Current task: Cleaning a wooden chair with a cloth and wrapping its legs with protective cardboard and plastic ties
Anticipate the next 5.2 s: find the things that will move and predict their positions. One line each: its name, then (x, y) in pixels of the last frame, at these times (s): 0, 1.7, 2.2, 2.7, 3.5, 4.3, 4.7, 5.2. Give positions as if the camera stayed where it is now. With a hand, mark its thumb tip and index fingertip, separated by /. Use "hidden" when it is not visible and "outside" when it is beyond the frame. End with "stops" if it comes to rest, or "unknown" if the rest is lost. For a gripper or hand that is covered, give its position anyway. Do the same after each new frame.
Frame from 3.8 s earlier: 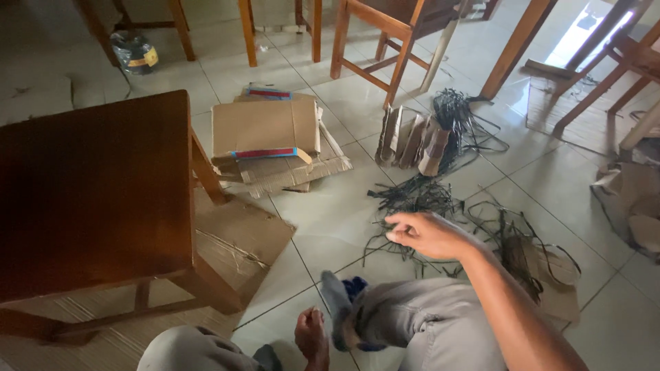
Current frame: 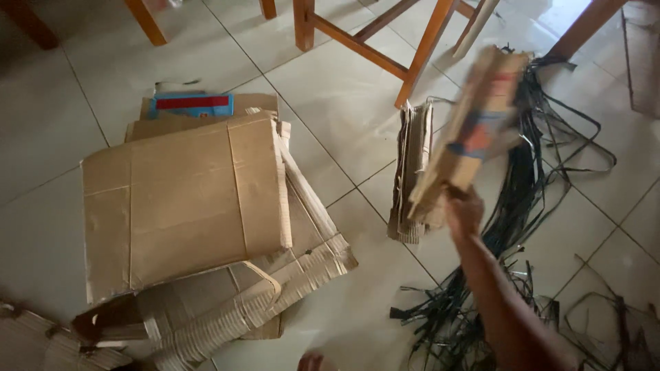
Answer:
red and blue printed cardboard piece: (474, 129) (356, 254) (393, 277) (353, 319) (353, 319) outside outside outside
bundle of folded cardboard strips: (412, 173) (359, 256) (374, 278) (376, 328) stops
narrow cardboard strip with green end: hidden (475, 175) (475, 175) (475, 175) (441, 241) outside outside outside
right hand: (437, 186)/(448, 186) (375, 315)/(370, 307) (412, 348)/(412, 329) (433, 291)/(441, 269) (449, 306)/(454, 284) outside outside outside

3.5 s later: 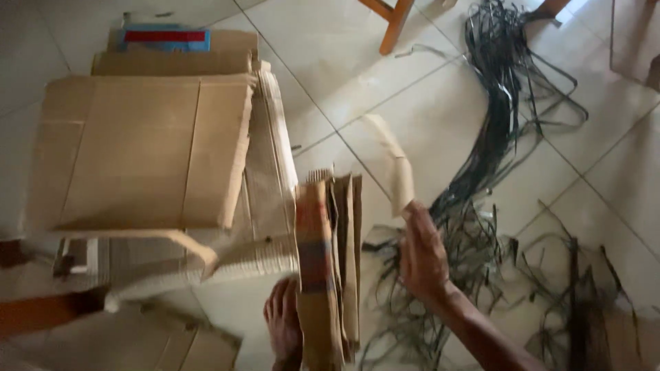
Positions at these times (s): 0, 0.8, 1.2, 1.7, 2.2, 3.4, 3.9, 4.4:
red and blue printed cardboard piece: (317, 266) outside outside outside outside outside outside outside
narrow cardboard strip with green end: (395, 167) outside outside outside outside outside stops
left hand: (298, 304)/(294, 281) outside outside outside outside outside outside outside
right hand: (403, 235)/(406, 212) outside outside outside outside outside outside outside

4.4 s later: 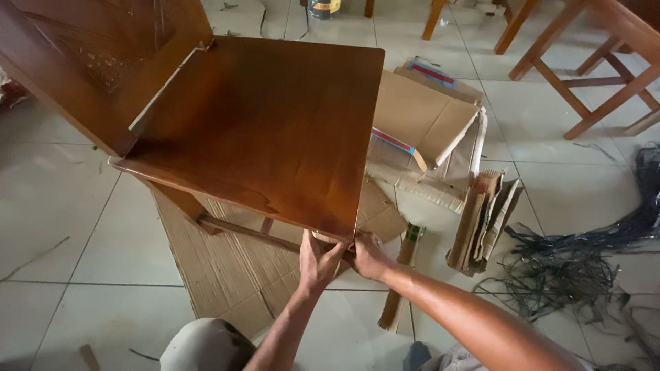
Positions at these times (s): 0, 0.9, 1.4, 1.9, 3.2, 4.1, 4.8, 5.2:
red and blue printed cardboard piece: (332, 245) (329, 259) (328, 267) (326, 267) (319, 255) stops
tangle of short black plastic ties: (555, 282) (555, 282) (555, 282) (555, 282) (555, 282) (555, 282) (573, 262) (544, 280)
left hand: (344, 251)/(324, 222) (343, 251)/(321, 232) (340, 255)/(318, 231) (340, 264)/(302, 238) (423, 337)/(417, 334) (435, 319)/(443, 302) (419, 314)/(441, 312) (447, 324)/(450, 304)
right hand: (349, 251)/(340, 239) (345, 263)/(339, 250) (346, 273)/(348, 254) (361, 270)/(362, 250) (551, 326)/(556, 313) (545, 271)/(566, 257) (522, 263)/(544, 258) (505, 319)/(527, 305)

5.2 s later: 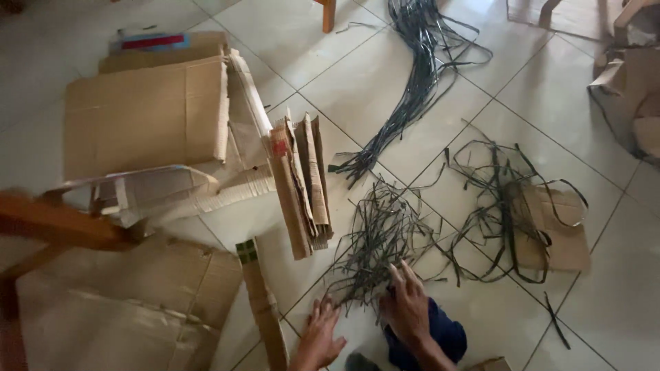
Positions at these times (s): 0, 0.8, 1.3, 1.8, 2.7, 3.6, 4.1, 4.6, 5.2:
tangle of short black plastic ties: (384, 242) (372, 285) stops
single black plastic tie: hidden hidden (377, 291) (322, 356) outside outside outside outside outside
left hand: (343, 340)/(337, 309) outside outside outside outside outside outside outside outside
right hand: (382, 295)/(389, 270) (392, 327)/(393, 324) (380, 304)/(379, 296) (350, 348)/(350, 339) outside outside outside outside outside

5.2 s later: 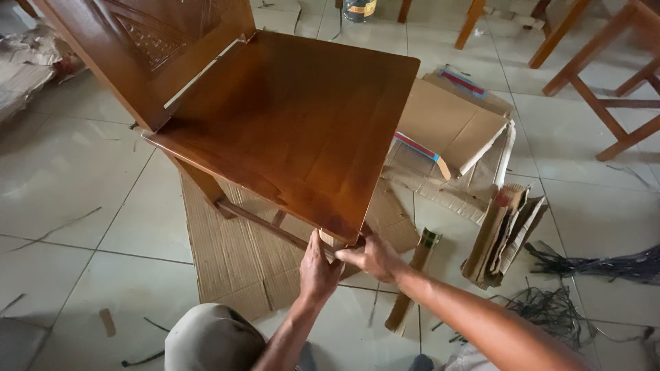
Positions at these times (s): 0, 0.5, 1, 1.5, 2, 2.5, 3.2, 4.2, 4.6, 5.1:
red and blue printed cardboard piece: (333, 245) (332, 258) (329, 259) (331, 259) (330, 252) stops
single black plastic tie: (336, 249) (328, 251) (325, 245) (323, 245) (325, 253) (337, 251) stops
left hand: (345, 257)/(319, 228) (324, 252)/(320, 226) (319, 217)/(319, 215) (302, 241)/(310, 241) (316, 254)/(323, 256) (331, 258)/(336, 263) (337, 266)/(342, 262) (341, 268)/(342, 260) (338, 265)/(338, 261) (334, 262)/(337, 263)
right hand: (337, 251)/(336, 225) (334, 252)/(326, 235) (332, 251)/(328, 247) (333, 249)/(331, 230) (332, 251)/(337, 230) (352, 262)/(348, 255) (348, 289)/(341, 272) (337, 260)/(338, 262) (346, 261)/(346, 263) (353, 270)/(345, 259)

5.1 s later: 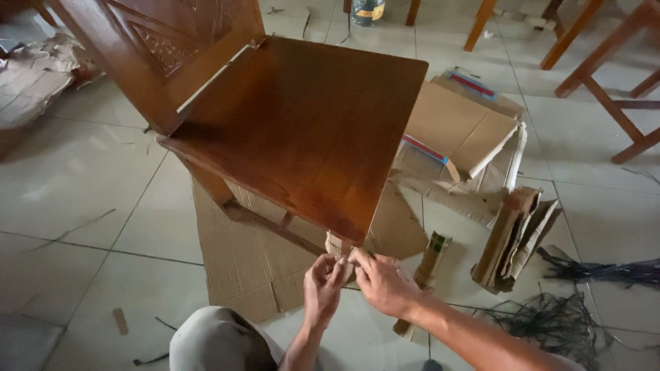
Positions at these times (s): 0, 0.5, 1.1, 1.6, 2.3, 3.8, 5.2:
right hand: (361, 270)/(353, 260) (359, 279)/(348, 257) (353, 272)/(346, 257) (358, 270)/(347, 262) (352, 267)/(348, 262) (364, 261)/(364, 259) (364, 255)/(377, 265)

